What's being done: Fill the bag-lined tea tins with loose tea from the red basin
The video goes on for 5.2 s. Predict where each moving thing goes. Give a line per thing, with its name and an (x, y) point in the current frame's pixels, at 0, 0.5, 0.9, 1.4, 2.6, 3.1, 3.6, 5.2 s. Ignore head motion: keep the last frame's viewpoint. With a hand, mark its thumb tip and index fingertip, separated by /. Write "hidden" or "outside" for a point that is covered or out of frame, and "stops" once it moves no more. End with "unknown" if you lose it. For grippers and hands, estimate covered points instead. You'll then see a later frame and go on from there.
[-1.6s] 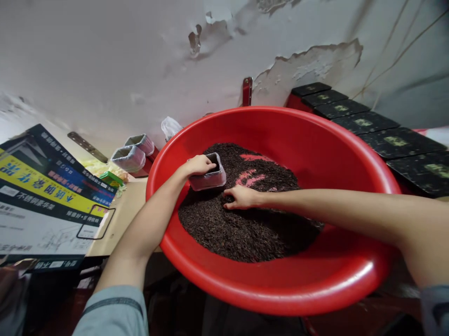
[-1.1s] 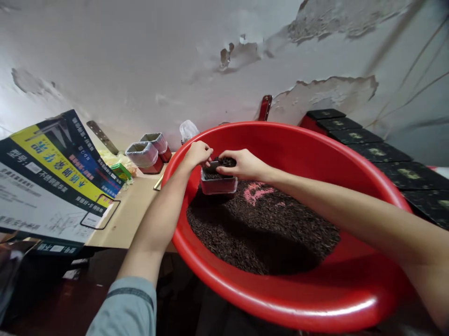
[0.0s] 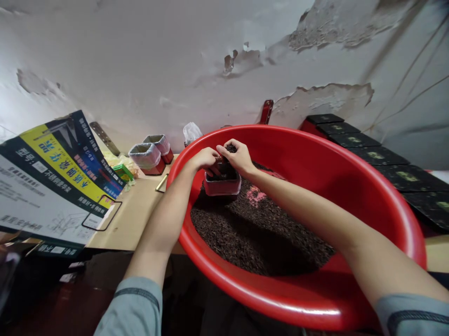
left hand: (217, 161)/(224, 162) (226, 168)/(229, 171) (239, 170)/(232, 177) (232, 169)/(231, 172) (225, 178)/(225, 177) (221, 173)/(231, 177) (213, 159)/(222, 162) (233, 177)/(234, 169)
right hand: (216, 146)/(223, 151) (243, 160)/(244, 161) (260, 189)/(265, 178) (246, 199)/(251, 203) (272, 194)/(280, 189) (246, 204)/(252, 207) (237, 204)/(244, 209) (268, 190)/(273, 192)

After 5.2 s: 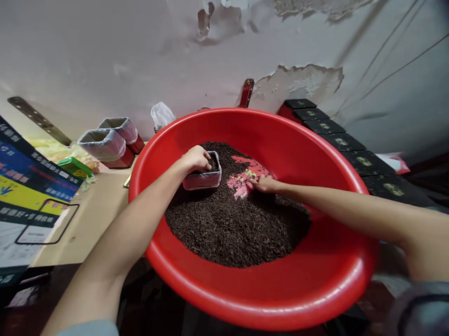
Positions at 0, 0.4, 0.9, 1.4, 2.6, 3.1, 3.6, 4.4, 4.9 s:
left hand: (212, 170)/(212, 160) (212, 171)/(213, 162) (209, 163)/(217, 160) (184, 156)/(188, 161) (208, 166)/(210, 166) (207, 167)/(212, 158) (203, 166)/(211, 160) (185, 151)/(189, 151) unknown
right hand: (247, 180)/(252, 181) (224, 202)/(236, 206) (221, 184)/(231, 189) (187, 139)/(196, 147) (231, 185)/(234, 191) (215, 203)/(228, 208) (221, 159)/(228, 167) (206, 130)/(204, 145) (259, 182)/(267, 186)

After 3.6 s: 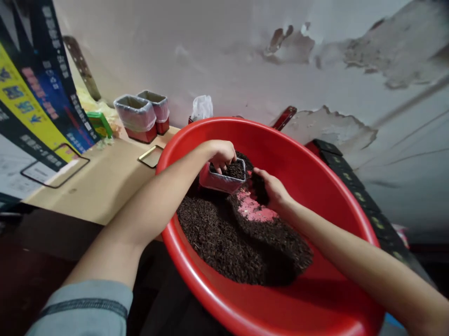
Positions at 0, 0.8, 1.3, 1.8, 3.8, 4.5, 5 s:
left hand: (229, 167)/(236, 164) (218, 147)/(219, 148) unknown
right hand: (250, 167)/(252, 177) (250, 135)/(239, 148) (269, 201)/(274, 208) (250, 220)/(257, 222) (245, 209)/(251, 213) (254, 172)/(253, 184) (203, 158)/(208, 156)

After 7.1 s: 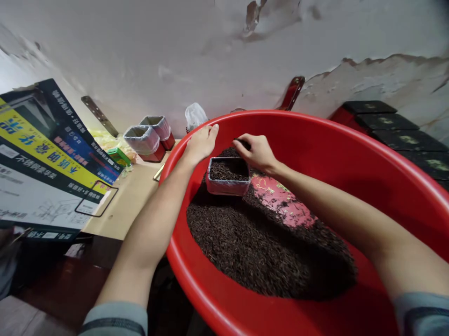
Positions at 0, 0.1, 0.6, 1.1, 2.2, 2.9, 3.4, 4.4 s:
left hand: (216, 125)/(216, 132) (214, 125)/(214, 133) (233, 137)/(229, 138) (245, 155)/(234, 150) unknown
right hand: (233, 143)/(233, 146) (221, 153)/(223, 155) (251, 144)/(235, 149) (291, 156)/(275, 160) (273, 191)/(274, 195) (270, 217)/(272, 218) (267, 224)/(273, 226) (269, 226)/(273, 226)

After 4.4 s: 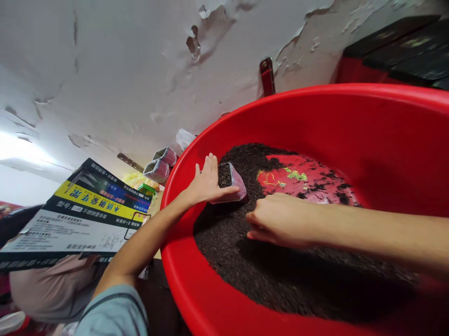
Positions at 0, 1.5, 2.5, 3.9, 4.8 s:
red and black tea tin: (229, 184) (229, 184) (229, 184) (227, 199) (222, 197)
clear plastic liner bag: (230, 182) (230, 182) (208, 171) (225, 184) (212, 185)
left hand: (241, 189)/(219, 155) (204, 142)/(209, 151) (183, 165)/(183, 161) (209, 190)/(215, 184) (210, 184)/(210, 180)
right hand: (252, 231)/(264, 230) (247, 206)/(256, 209) (222, 157)/(219, 147) (215, 181)/(205, 173) (207, 180)/(209, 161)

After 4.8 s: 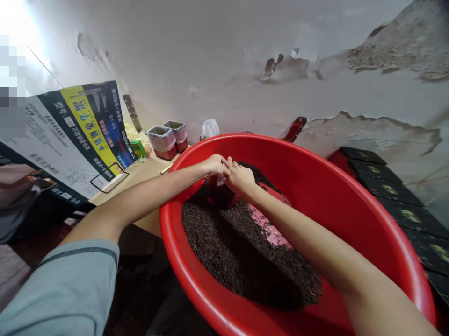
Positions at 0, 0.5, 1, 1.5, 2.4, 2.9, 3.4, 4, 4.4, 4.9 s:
red and black tea tin: (221, 191) (227, 189) (227, 189) (223, 191) (229, 185) (220, 187) (220, 189) (221, 189) (226, 189) (227, 190)
clear plastic liner bag: (221, 178) (232, 183) (232, 185) (228, 172) (236, 175) (221, 171) (218, 174) (218, 174) (221, 172) hidden
black tin lid with gold inside: (167, 169) (167, 169) (167, 169) (167, 169) (167, 169) (167, 169) (172, 166) (169, 166) (151, 130) (237, 168)
left hand: (227, 176)/(231, 173) (230, 179)/(228, 182) (234, 178)/(230, 181) (229, 179)/(228, 178) (226, 177)/(223, 181) (209, 185)/(225, 181) (173, 171)/(175, 168) (171, 172)/(167, 168) (152, 134)/(150, 129) (224, 172)/(237, 153)
right hand: (222, 172)/(229, 157) (234, 180)/(228, 174) (229, 177)/(227, 173) (227, 176)/(229, 178) (240, 190)/(235, 165) (225, 188)/(219, 168) (221, 190)/(217, 170) (221, 186)/(217, 170) (224, 177)/(218, 172) (228, 174)/(226, 174)

